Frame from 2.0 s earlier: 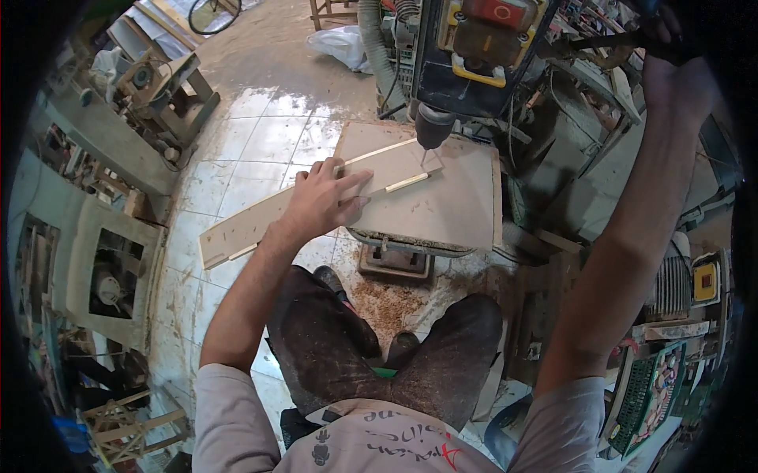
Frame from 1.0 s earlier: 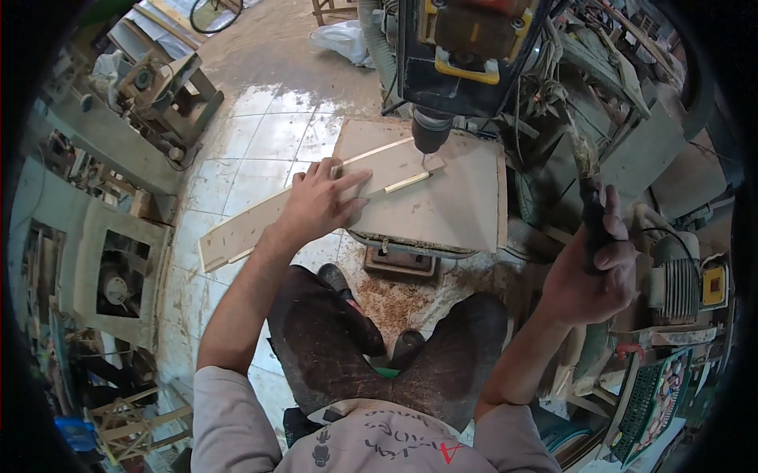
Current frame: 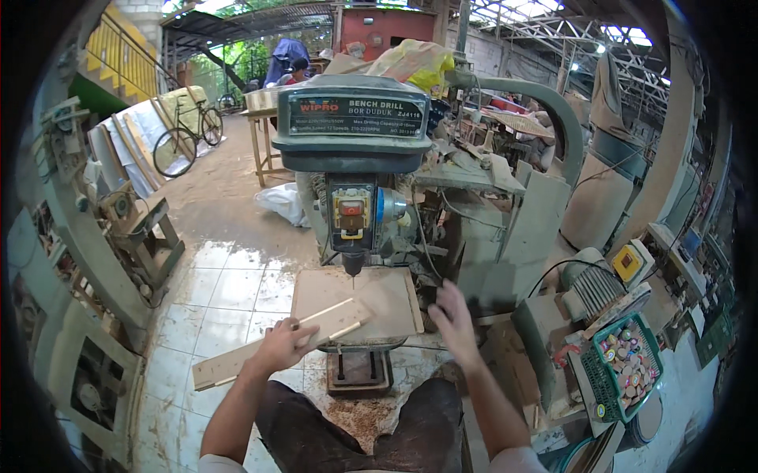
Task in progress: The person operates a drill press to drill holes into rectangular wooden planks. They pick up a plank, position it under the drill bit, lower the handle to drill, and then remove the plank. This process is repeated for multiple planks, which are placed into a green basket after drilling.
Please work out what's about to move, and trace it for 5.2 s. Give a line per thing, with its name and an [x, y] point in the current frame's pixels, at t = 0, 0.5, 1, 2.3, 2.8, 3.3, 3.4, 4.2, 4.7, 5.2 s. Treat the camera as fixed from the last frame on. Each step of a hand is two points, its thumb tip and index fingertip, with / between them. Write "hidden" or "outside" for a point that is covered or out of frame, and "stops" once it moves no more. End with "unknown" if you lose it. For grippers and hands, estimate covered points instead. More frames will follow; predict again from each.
wooden drilling jig with pale edge strips: [284, 344] [362, 372] [348, 421] [284, 434] [268, 424] [272, 419] [277, 418] [282, 420] [267, 413] [267, 403]
thin rectangular wooden plank: hidden [369, 367] [358, 412] [368, 412] [483, 416] [516, 427] [512, 431] [481, 430] [486, 436] [486, 436]
left hand: [314, 348]/[315, 329] [375, 384]/[374, 341] [360, 421]/[352, 375] [272, 362]/[259, 309] [218, 358]/[207, 311] [217, 351]/[211, 298] [223, 351]/[217, 297] [227, 356]/[222, 298] [200, 331]/[207, 291] [221, 360]/[225, 310]
right hand: [431, 306]/[446, 278] [451, 281]/[447, 256] [376, 331]/[378, 308] [410, 334]/[400, 311] [586, 380]/[597, 354] [553, 446]/[565, 440] [540, 453]/[551, 448] [493, 470]/[506, 469] [495, 465]/[497, 459] outside/[598, 472]

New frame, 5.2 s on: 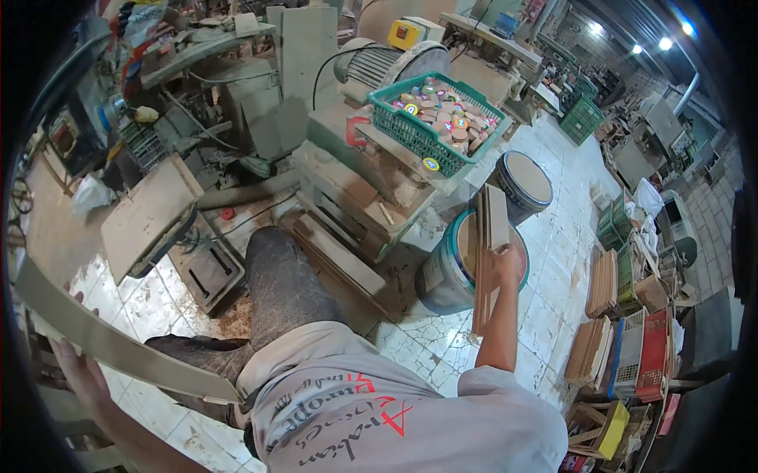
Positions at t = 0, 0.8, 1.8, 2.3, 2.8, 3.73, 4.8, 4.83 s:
wooden drilling jig with pale edge strips: [116, 352] [107, 338] [112, 341] [112, 355] [121, 358] [103, 307] [81, 294] [81, 293]
thin rectangular wooden plank: [500, 251] [500, 251] [500, 251] [499, 249] [531, 215] [220, 229] [79, 281] [78, 281]
left hand: [55, 334]/[49, 298] [94, 343]/[82, 299] [92, 347]/[78, 302] [85, 358]/[72, 311] [76, 358]/[77, 321] [72, 338]/[87, 264] [84, 306]/[102, 246] [82, 305]/[101, 245]
right hand: [490, 253]/[507, 245] [402, 434]/[378, 422] [455, 213]/[456, 219] [485, 247]/[500, 242] [531, 216]/[528, 210] [276, 274]/[257, 217] [127, 320]/[98, 273] [125, 319]/[96, 273]

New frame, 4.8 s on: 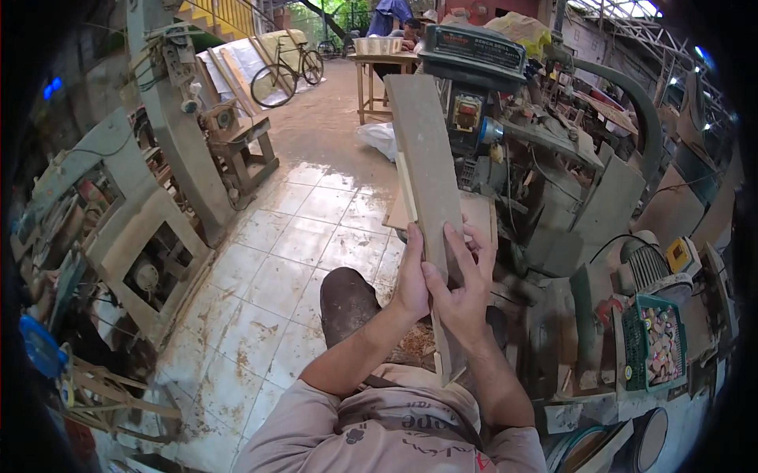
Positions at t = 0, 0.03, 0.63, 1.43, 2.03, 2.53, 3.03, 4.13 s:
wooden drilling jig with pale edge strips: [415, 219] [417, 218] [434, 245] [425, 243] [356, 231] [403, 312] [413, 284] [383, 269]
thin rectangular wooden plank: [438, 219] [440, 219] [457, 254] [446, 249] [370, 222] [413, 314] [419, 282] [386, 264]
left hand: [408, 225]/[457, 218] [408, 224]/[458, 218] [403, 189]/[461, 190] [390, 184]/[439, 174] [389, 238]/[380, 205] [427, 338]/[413, 301] [378, 246]/[391, 232] [396, 261]/[401, 236]
right hand: [428, 270]/[450, 231] [428, 269]/[450, 230] [430, 252]/[454, 212] [423, 264]/[447, 229] [438, 293]/[427, 297] [419, 263]/[400, 268] [435, 279]/[421, 273] [405, 329]/[428, 274]

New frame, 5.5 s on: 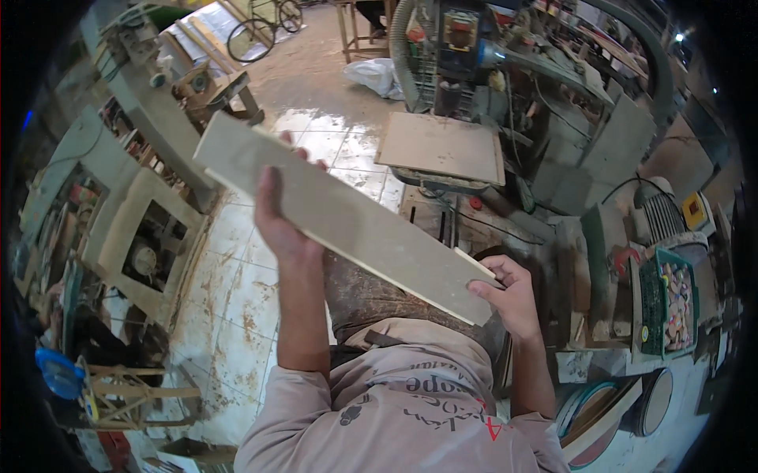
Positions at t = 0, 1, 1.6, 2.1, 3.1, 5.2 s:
wooden drilling jig with pale edge strips: [338, 225] [331, 213] [299, 210] [355, 192] [479, 176] [372, 156]
thin rectangular wooden plank: [342, 220] [336, 210] [303, 207] [359, 191] [484, 182] hidden
left hand: [268, 170]/[287, 140] [294, 189]/[299, 153] [273, 202]/[270, 166] [358, 193]/[357, 160] [414, 272]/[429, 207] [354, 166]/[378, 146]
right hand: [472, 285]/[476, 270] [478, 261]/[469, 257] [400, 172]/[419, 155] [429, 148]/[421, 116] [569, 106]/[524, 101] unknown

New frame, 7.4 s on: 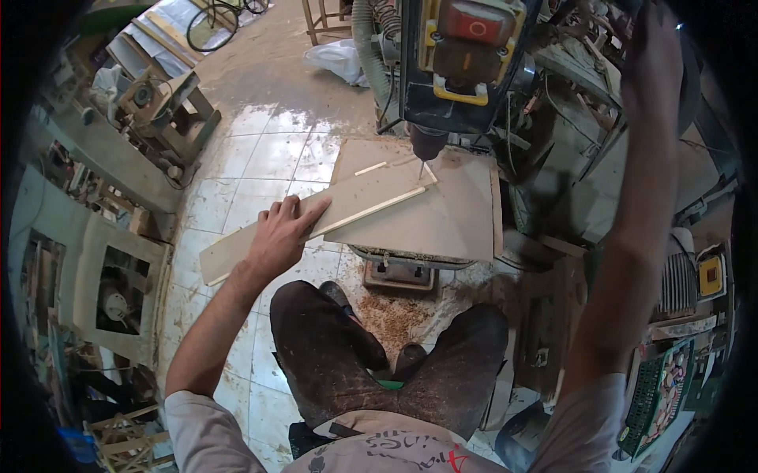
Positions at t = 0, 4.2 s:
wooden drilling jig with pale edge strips: [317, 214] [414, 194]
drill press feed handle with black grip: [646, 18] [671, 201]
left hand: [297, 232]/[325, 200] [409, 212]/[401, 181]

